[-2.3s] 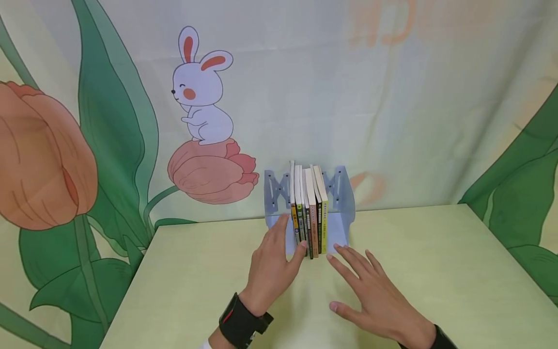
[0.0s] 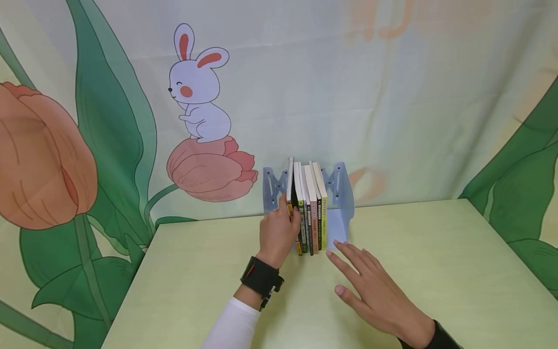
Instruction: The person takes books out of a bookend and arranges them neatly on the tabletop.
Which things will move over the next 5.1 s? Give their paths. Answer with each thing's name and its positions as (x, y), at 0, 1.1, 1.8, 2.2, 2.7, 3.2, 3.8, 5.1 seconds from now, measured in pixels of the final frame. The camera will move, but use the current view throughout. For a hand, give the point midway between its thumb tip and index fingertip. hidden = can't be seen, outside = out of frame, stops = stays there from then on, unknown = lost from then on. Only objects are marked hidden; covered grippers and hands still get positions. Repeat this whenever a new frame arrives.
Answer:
blue geography book with Big Ben cover: (292, 205) (291, 205) (290, 204) (289, 200) (288, 194) (284, 191) (280, 186) (273, 186)
left hand: (284, 198) (282, 192) (281, 190) (279, 187) (277, 184) (271, 185) (266, 185) (254, 197)
right hand: (321, 260) (319, 261) (319, 262) (320, 268) (322, 262) (323, 256) (327, 250) (332, 243)

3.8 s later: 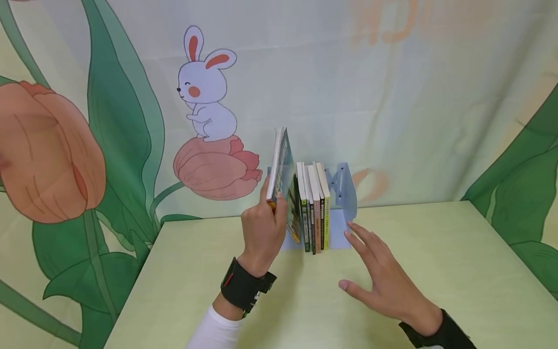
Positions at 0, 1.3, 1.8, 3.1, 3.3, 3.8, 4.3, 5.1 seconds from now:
blue geography book with Big Ben cover: (285, 185) (279, 185) (280, 190) (303, 228) (307, 233) (310, 246) (313, 259) (317, 269)
left hand: (271, 184) (260, 195) (259, 203) (273, 227) (275, 230) (276, 234) (272, 232) (273, 230)
right hand: (330, 249) (335, 242) (338, 238) (340, 227) (339, 228) stops

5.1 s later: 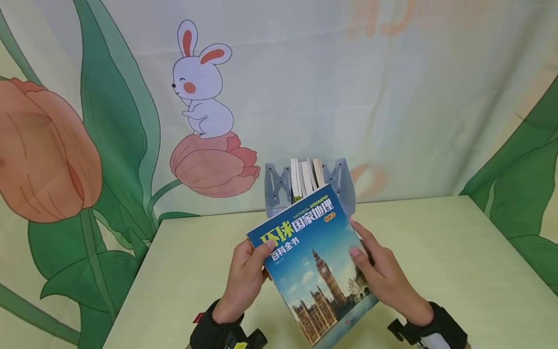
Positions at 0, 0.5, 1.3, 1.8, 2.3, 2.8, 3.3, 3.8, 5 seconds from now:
blue geography book with Big Ben cover: (316, 267) (318, 271) (321, 264) (321, 261) (321, 262) (320, 269) (324, 285) (328, 296) (325, 313)
left hand: (271, 228) (269, 226) (268, 225) (273, 236) (273, 237) (271, 239) (276, 248) (279, 258) (283, 276)
right hand: (337, 229) (337, 231) (345, 231) (347, 232) (343, 233) (341, 240) (340, 247) (342, 258) (337, 278)

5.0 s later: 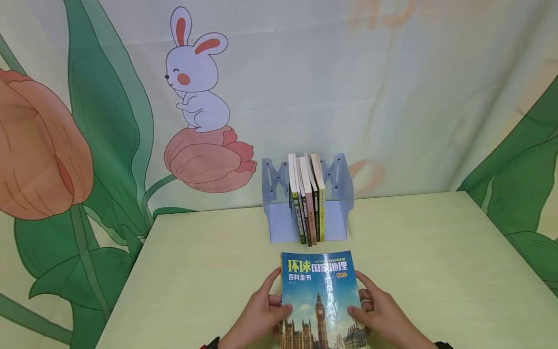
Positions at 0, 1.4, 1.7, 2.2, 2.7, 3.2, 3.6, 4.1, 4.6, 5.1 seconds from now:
left hand: (280, 272) (281, 282) (281, 283) (280, 285) (279, 285) (279, 286) (279, 284) (279, 282) (278, 275) (280, 265)
right hand: (334, 275) (333, 284) (333, 285) (332, 286) (333, 288) (334, 287) (333, 287) (334, 283) (334, 269) (334, 264)

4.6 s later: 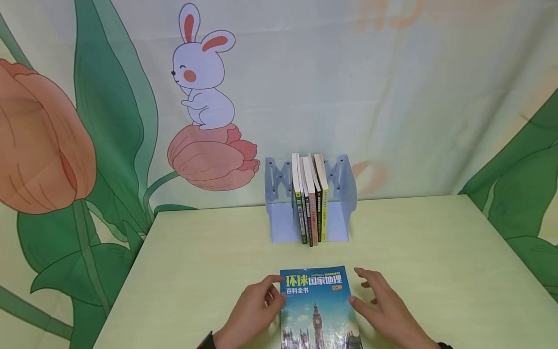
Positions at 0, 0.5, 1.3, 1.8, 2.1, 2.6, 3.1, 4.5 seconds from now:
left hand: (279, 274) (281, 265) (288, 249) (288, 235) (290, 225) (287, 211) (287, 196) (291, 188)

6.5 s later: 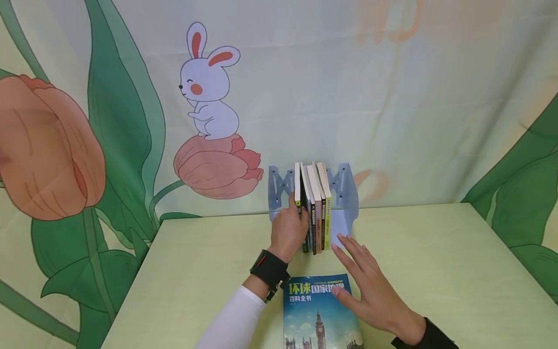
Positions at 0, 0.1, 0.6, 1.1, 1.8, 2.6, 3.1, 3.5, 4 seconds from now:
green paperback book: (299, 206) (299, 206) (297, 204) (295, 202) (293, 198) (291, 193) (291, 190) (289, 188) (285, 184)
left hand: (290, 197) (290, 197) (288, 196) (286, 194) (284, 193) (280, 191) (280, 191) (278, 191) (272, 191)

